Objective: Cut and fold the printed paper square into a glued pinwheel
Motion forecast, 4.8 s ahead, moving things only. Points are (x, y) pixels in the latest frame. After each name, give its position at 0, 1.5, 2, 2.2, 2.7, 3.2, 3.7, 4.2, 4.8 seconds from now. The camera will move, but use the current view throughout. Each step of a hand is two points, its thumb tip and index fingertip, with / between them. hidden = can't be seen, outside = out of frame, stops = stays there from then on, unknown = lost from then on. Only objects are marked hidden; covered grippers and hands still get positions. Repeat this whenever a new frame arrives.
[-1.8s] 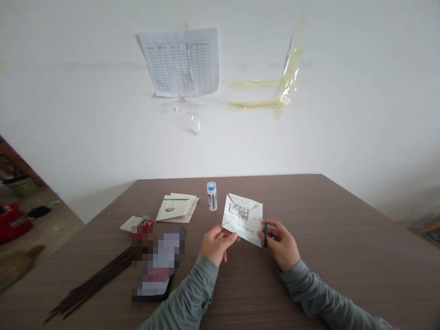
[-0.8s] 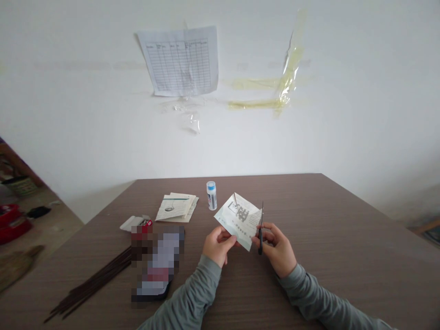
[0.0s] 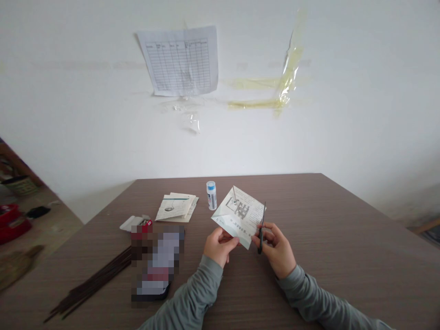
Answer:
printed paper square: (240, 214) (222, 202) (220, 203) (221, 202) (220, 203) (219, 202) stops
black-handled scissors: (262, 232) (252, 252) (247, 252) stops
left hand: (242, 239)/(235, 235) (227, 225)/(220, 225) (226, 224)/(218, 224) (227, 224)/(218, 224) (227, 223)/(218, 223) (226, 221)/(216, 222) stops
right hand: (247, 233)/(256, 229) (243, 253)/(238, 245) (239, 259)/(236, 254) (238, 261)/(237, 258) (237, 263)/(235, 257) (238, 267)/(236, 261) stops

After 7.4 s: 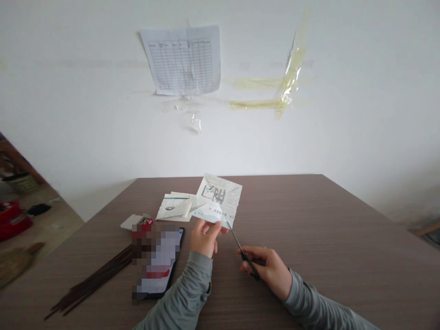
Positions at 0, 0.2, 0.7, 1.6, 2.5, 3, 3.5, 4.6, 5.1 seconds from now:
printed paper square: (217, 200) (218, 200) (217, 200) (218, 202) (219, 203) (223, 203) (224, 203) stops
left hand: (225, 221)/(215, 221) (224, 221)/(215, 220) (224, 221)/(215, 220) (226, 222)/(217, 223) (228, 223)/(220, 225) (230, 226)/(222, 225) (231, 225)/(222, 226) (232, 228)/(224, 227) (234, 228)/(225, 227)

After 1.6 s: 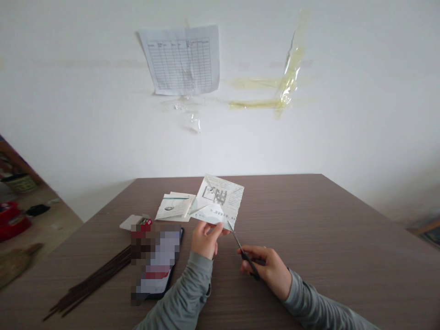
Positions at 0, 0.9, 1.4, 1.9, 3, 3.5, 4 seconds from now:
printed paper square: (218, 202) (219, 203) (223, 203) (223, 203) (225, 205) (226, 205) (228, 206)
left hand: (226, 222)/(217, 223) (228, 223)/(219, 225) (230, 226)/(222, 225) (231, 225)/(222, 226) (232, 228)/(224, 227) (233, 228)/(225, 227) (236, 229)/(226, 228)

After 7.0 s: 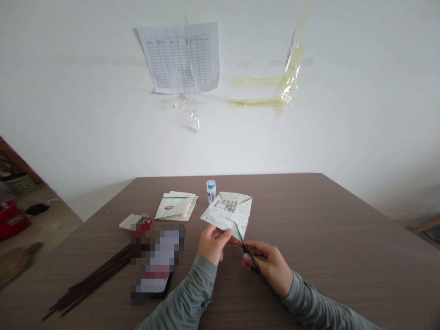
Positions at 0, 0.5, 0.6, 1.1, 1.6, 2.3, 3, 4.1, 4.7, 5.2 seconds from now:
printed paper square: (227, 212) (220, 214) (221, 216) (238, 232) (239, 235) (242, 234) stops
black-handled scissors: (245, 246) (250, 246) (251, 246) (259, 235) (255, 230) (250, 236) (250, 236) (232, 236) (203, 223) (202, 212)
left hand: (235, 230)/(227, 227) (229, 229)/(223, 227) (229, 232)/(226, 229) (233, 245)/(230, 239) (229, 246)/(229, 236) (235, 251)/(239, 240) (237, 252)/(240, 240) (219, 246)/(229, 251) (189, 228)/(196, 235) (191, 219)/(194, 223)

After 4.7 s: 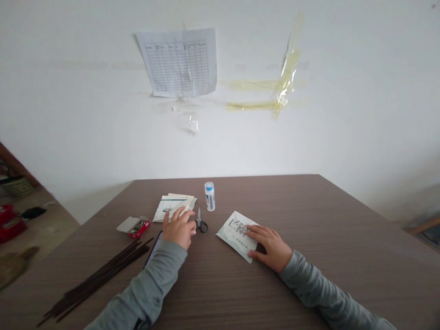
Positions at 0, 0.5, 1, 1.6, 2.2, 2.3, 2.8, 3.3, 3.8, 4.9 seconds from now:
printed paper square: (239, 234) (239, 234) (239, 234) (232, 236) (232, 237) (231, 237) (227, 238) (226, 238) (230, 238) (230, 238)
black-handled scissors: (199, 223) (199, 213) (200, 212) (199, 208) stops
glue bottle with blue top: (210, 198) (210, 198) (210, 198) (210, 198) (210, 198) (210, 198) (210, 198) (210, 198) (210, 198) (240, 222)
clear plastic glue cap: (209, 185) (209, 185) (209, 185) (209, 185) (209, 185) (209, 185) (209, 185) (209, 185) (209, 185) (235, 215)
left hand: (186, 228)/(193, 235) (188, 220)/(191, 223) (188, 220)/(192, 222) (222, 245)/(229, 229) (223, 247)/(230, 231) (223, 247)/(230, 231) (216, 252)/(220, 232) (207, 234)/(211, 218) (207, 188)/(214, 183) (235, 219)/(243, 213)
right hand: (246, 255)/(241, 233) (246, 254)/(241, 233) (246, 254)/(241, 233) (240, 251)/(228, 238) (239, 242)/(228, 227) (239, 243)/(229, 228) (233, 246)/(223, 229) (234, 241)/(227, 230) (250, 220)/(245, 224) (238, 233)/(238, 223)

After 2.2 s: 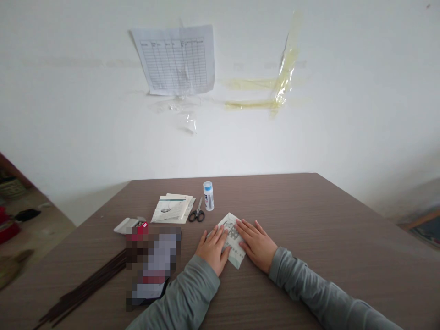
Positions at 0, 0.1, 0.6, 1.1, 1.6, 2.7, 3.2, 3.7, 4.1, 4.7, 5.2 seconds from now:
glue bottle with blue top: (208, 197) (208, 197) (208, 197) (208, 197) (208, 197) (240, 223) (238, 223) (239, 221) (241, 221) (243, 215) (243, 215)
clear plastic glue cap: (208, 185) (208, 185) (208, 185) (208, 185) (208, 185) (235, 216) (226, 212) (228, 211) (224, 209) (209, 200) (214, 207)
left hand: (223, 248)/(230, 232) (223, 248)/(230, 232) (217, 253)/(220, 233) (207, 235)/(211, 220) (207, 189)/(214, 184) (236, 221)/(243, 214) (232, 217)/(228, 213) (232, 219)/(234, 205) (227, 213)/(226, 206) (215, 205)/(207, 196) (215, 212)/(213, 207)
right hand: (240, 243)/(228, 228) (239, 244)/(229, 229) (234, 247)/(223, 231) (234, 242)/(227, 231) (250, 221)/(245, 224) (238, 235)/(239, 224) (239, 233)/(236, 223) (241, 231)/(238, 222) (241, 230)/(240, 222) (242, 226)/(243, 217) (243, 226)/(244, 217)

